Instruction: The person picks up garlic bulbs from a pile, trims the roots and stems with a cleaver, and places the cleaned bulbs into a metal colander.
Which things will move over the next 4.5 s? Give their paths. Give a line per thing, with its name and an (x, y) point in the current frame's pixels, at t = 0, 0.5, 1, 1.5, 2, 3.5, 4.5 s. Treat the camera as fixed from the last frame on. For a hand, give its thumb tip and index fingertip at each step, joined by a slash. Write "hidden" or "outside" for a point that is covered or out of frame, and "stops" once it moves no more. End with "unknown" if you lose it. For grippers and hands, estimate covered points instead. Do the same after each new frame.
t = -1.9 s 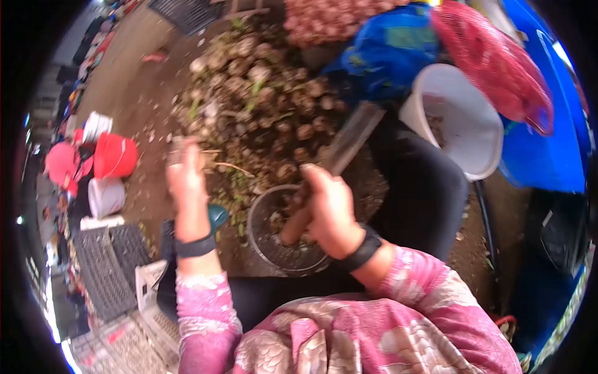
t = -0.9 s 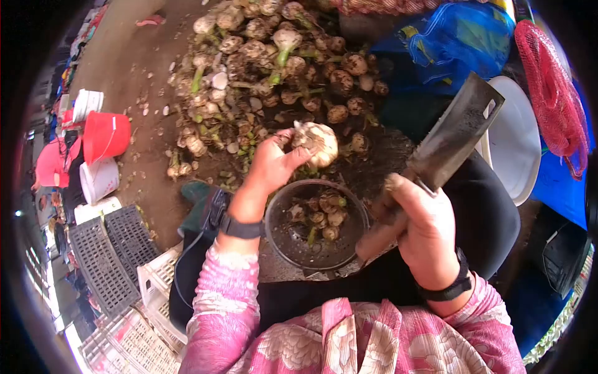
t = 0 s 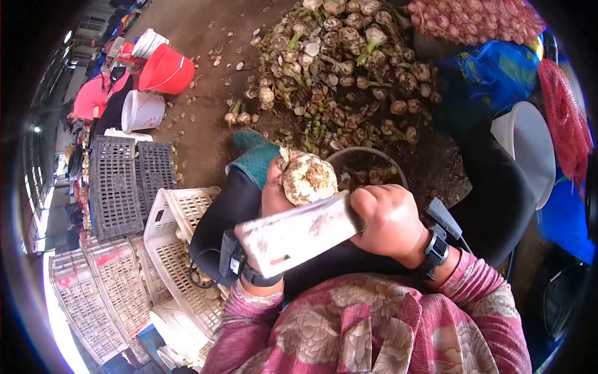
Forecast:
metal cleaver with wooden handle: (313, 229) (345, 144) (350, 105) (430, 100) (417, 117) (342, 212) (355, 142)
large garlic bulb with green stem: (309, 180) (307, 156) (294, 193) (357, 170) (369, 143) hidden hidden
garlic bulb with long stem: hidden hidden hidden hidden hidden (341, 181) (284, 178)
left hand: (273, 161)/(305, 156) (326, 205)/(299, 146) (289, 205)/(253, 142) (359, 177)/(349, 153) (284, 70)/(272, 82) (311, 186)/(340, 172) (293, 193)/(274, 153)
right hand: (349, 226)/(358, 205) (371, 159)/(379, 157) (354, 172)/(362, 170) (408, 134)/(406, 140) (398, 141)/(393, 144) (376, 216)/(389, 201) (369, 177)/(373, 173)

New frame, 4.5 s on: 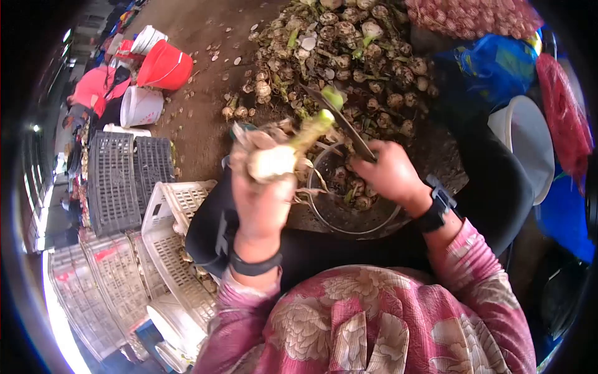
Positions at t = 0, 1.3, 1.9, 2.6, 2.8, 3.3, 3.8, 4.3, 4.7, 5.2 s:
metal cleaver with wooden handle: (348, 131) (395, 111) (404, 114) (411, 105) (420, 90) (410, 84) (409, 91) (409, 86) (413, 90) (422, 110)
small garlic bulb with dry leaves: hidden (313, 123) (311, 129) (320, 203) (323, 213) (317, 231) (318, 235) (320, 234) (322, 237) hidden
left hand: (283, 177)/(264, 137) (308, 114)/(291, 108) (328, 142)/(313, 130) (331, 222)/(327, 201) (334, 233)/(329, 214) (330, 255)/(321, 235) (332, 258)/(322, 236) (329, 258)/(324, 236) (335, 262)/(324, 239) (321, 231)/(315, 203)
right hand: (361, 165)/(366, 162) (378, 142)/(380, 146) (386, 140)/(383, 143) (387, 136)/(389, 135) (403, 128)/(408, 120) (401, 133)/(408, 129) (400, 144)/(406, 139) (400, 140)/(406, 138) (402, 143)/(405, 139) (414, 141)/(418, 153)

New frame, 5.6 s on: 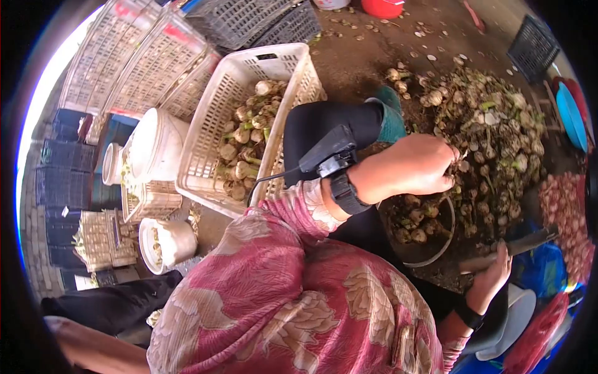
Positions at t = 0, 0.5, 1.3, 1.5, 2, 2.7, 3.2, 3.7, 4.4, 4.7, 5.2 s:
metal cleaver with wooden handle: (512, 249) (513, 247) (503, 244) (506, 242) (478, 237) (480, 234) (487, 230) (493, 223) (478, 230) (476, 230) (472, 231)
left hand: (445, 183)/(445, 163) (452, 206)/(448, 193) (440, 226)/(439, 216) (438, 232)/(438, 221) (428, 242)/(430, 231) (425, 254)/(434, 236) (433, 246)/(439, 229) (430, 249)/(439, 232) (424, 241)/(434, 224) stops
right hand: (493, 262)/(501, 242) (490, 258)/(500, 241) (484, 251)/(489, 239) (483, 249)/(490, 238) (470, 239)/(466, 237) (462, 237)/(460, 236) (466, 233)/(464, 231) (473, 221)/(473, 223) (464, 228)/(461, 227) (462, 230)/(459, 229) (460, 231)/(457, 232)

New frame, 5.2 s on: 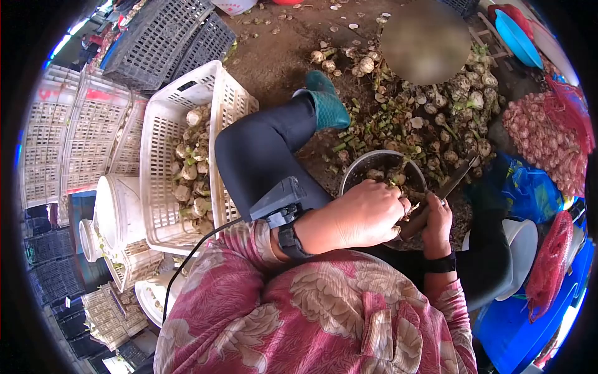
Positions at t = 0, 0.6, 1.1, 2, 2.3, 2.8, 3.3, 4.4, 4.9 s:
metal cleaver with wooden handle: (445, 189) (445, 189) (449, 185) (443, 180) (443, 179) stops
left hand: (393, 226)/(398, 206) (394, 228)/(399, 207) (398, 234)/(403, 212) (398, 239)/(405, 214) (394, 240)/(400, 215) stops
right hand: (432, 194)/(429, 195) (428, 196)/(425, 194) (427, 195)/(425, 194) (423, 198)/(420, 197) (421, 200)/(419, 199) stops

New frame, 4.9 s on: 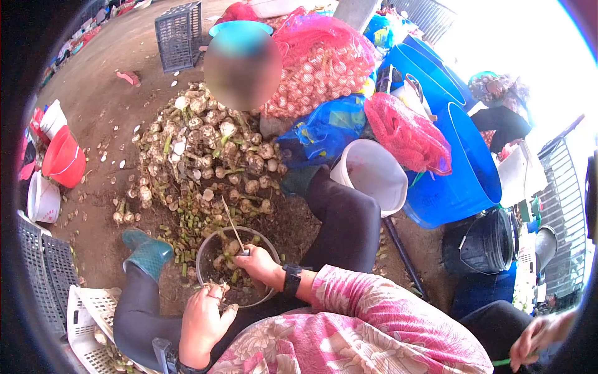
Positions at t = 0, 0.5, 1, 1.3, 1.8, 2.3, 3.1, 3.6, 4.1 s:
metal cleaver with wooden handle: (234, 227) (233, 227) (233, 229) (234, 229) (241, 235) (242, 234) (242, 238) (244, 227) (242, 228)
small garlic bulb with dry leaves: (215, 291) (215, 292) (197, 279) (114, 255) hidden hidden hidden hidden hidden
left hand: (234, 311)/(222, 292) (235, 309)/(223, 292) (222, 298)/(211, 282) (163, 332)/(96, 248) unknown

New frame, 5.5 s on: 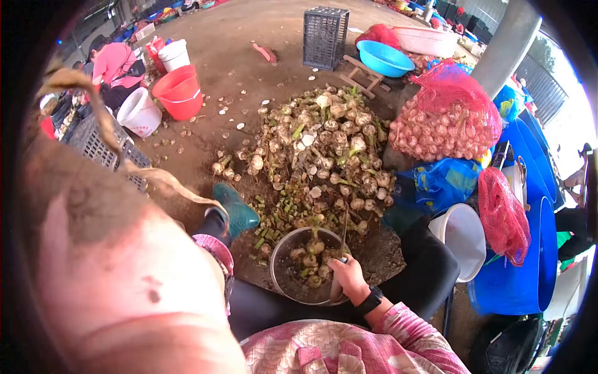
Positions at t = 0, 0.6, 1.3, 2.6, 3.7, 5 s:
small garlic bulb with dry leaves: hidden hidden hidden (292, 233) (290, 234) (280, 231)

